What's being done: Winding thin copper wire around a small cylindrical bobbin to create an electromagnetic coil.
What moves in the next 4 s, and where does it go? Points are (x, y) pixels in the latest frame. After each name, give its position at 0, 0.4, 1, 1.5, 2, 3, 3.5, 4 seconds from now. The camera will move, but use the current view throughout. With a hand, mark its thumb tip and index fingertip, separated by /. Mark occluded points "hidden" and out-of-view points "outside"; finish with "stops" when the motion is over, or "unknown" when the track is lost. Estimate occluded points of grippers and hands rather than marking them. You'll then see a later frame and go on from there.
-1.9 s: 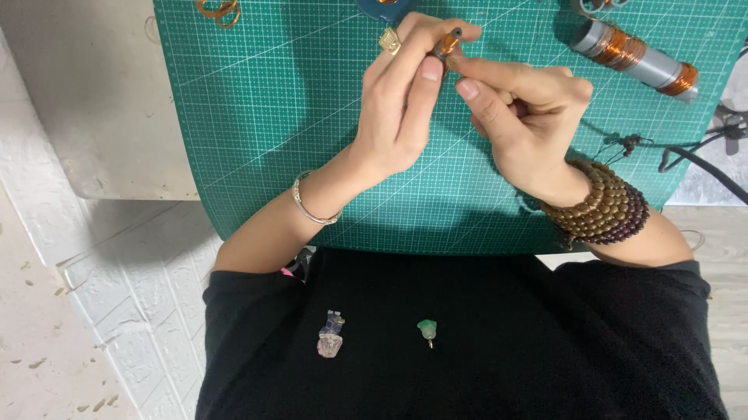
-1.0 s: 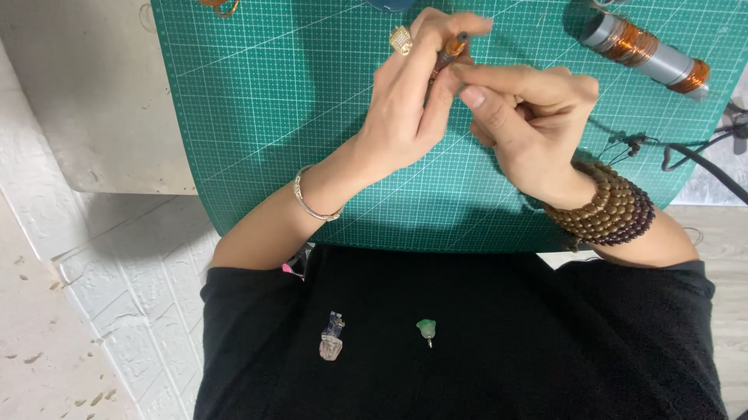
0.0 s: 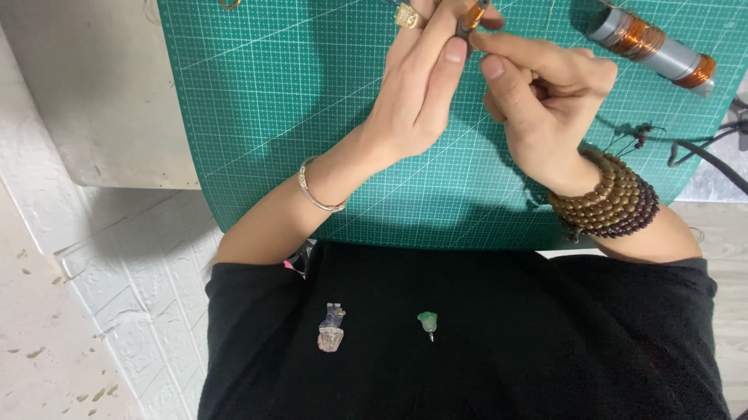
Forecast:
small cylindrical bobbin with copper winding: (467, 23) (460, 32) (457, 38) (479, 55) (488, 89) (480, 82) (475, 67) (445, 57)
thin copper wire: hidden hidden hidden hidden (498, 52) (509, 50) (513, 45) (506, 36)
left hand: (453, 43)/(495, 14) (466, 40)/(492, 13) (474, 37)/outside (488, 55)/(483, 33) (485, 91)/(468, 84) (480, 83)/(468, 78) (485, 67)/(486, 58) (464, 56)/(460, 48)
right hand: (494, 60)/(480, 40) (497, 57)/(482, 36) (488, 71)/(478, 44) (497, 59)/(502, 52) (501, 37)/(509, 48) (515, 39)/(516, 45) (519, 28)/(515, 39) (509, 29)/(509, 39)

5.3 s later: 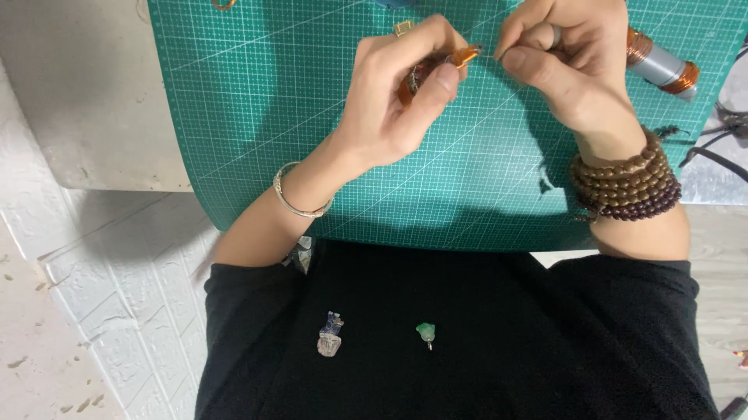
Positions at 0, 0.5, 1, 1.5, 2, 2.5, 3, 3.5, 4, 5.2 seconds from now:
small cylindrical bobbin with copper winding: (444, 66) (430, 52) (443, 57) (456, 73) (483, 73) (468, 78) (457, 58) (470, 74) (453, 66) (445, 62)
thin copper wire: (494, 58) (471, 55) (487, 27) (480, 29) (482, 30) (483, 34) hidden hidden hidden (472, 55)
left hand: (458, 65)/(455, 85) (449, 53)/(448, 82) (475, 59)/(462, 47) (488, 74)/(474, 56) (490, 79)/(481, 69) (488, 78)/(479, 62) (487, 66)/(475, 43) (491, 77)/(474, 71) (489, 78)/(476, 59) (466, 59)/(450, 54)
right hand: (504, 44)/(502, 53) (480, 61)/(475, 52) (489, 29)/(485, 34) (484, 22)/(483, 32) (489, 23)/(486, 31) (491, 27)/(486, 36) (485, 41)/(483, 16) (495, 52)/(490, 53) (490, 45)/(488, 48) (479, 58)/(479, 59)

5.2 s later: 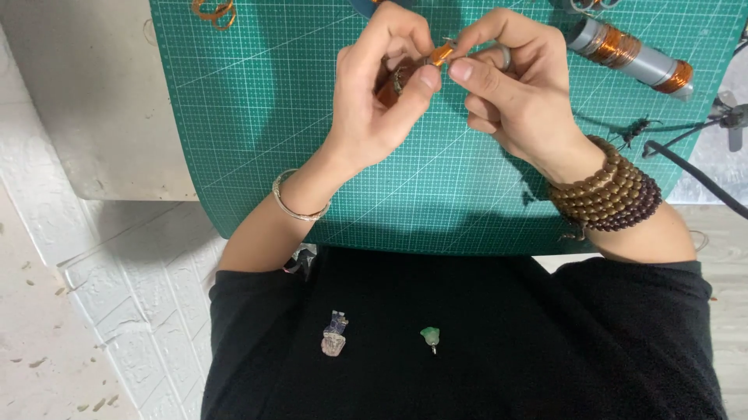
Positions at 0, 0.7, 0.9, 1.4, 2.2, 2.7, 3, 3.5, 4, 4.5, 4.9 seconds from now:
small cylindrical bobbin with copper winding: (421, 69) (455, 91) (456, 92) (435, 86) (424, 54) (430, 40) (432, 40) (430, 46) (437, 40) (428, 52) (431, 46)
thin copper wire: (450, 61) hidden hidden hidden (459, 54) (456, 43) (455, 42) (458, 42) (460, 43) (459, 48) (453, 54)
left hand: (439, 65)/(426, 61) (461, 88)/(455, 84) (458, 90)/(454, 84) (454, 83)/(452, 64) (438, 58)/(442, 39) (442, 52)/(462, 24) (439, 48)/(460, 33) (445, 51)/(460, 45) (436, 49)/(459, 33) (446, 58)/(453, 33) (432, 50)/(454, 47)
right hand: (456, 63)/(458, 64) (472, 78)/(464, 74) (473, 82)/(466, 78) (464, 74)/(466, 72) (473, 52)/(463, 55) (474, 46)/(456, 45) (473, 43)/(454, 46) (477, 44)/(459, 40) (477, 42)/(461, 43) (477, 51)/(462, 49) (472, 57)/(458, 51)

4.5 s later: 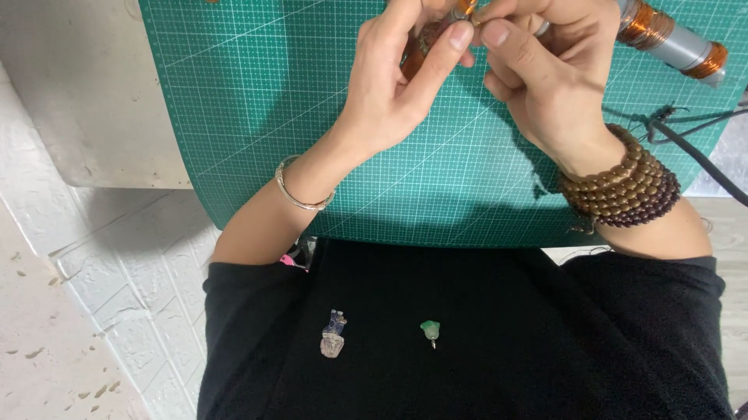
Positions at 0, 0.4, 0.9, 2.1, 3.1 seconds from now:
thin copper wire: (477, 23) (470, 30) (466, 38) (468, 35) (473, 30)
left hand: (463, 34)/(471, 5) (447, 25)/(471, 22) (443, 24)/(461, 49) (444, 31)/(468, 36) (461, 41)/(475, 32)
right hand: (498, 27)/(480, 24) (492, 34)/(475, 27) (483, 37)/(468, 37) (489, 36)/(471, 33) (494, 36)/(477, 28)

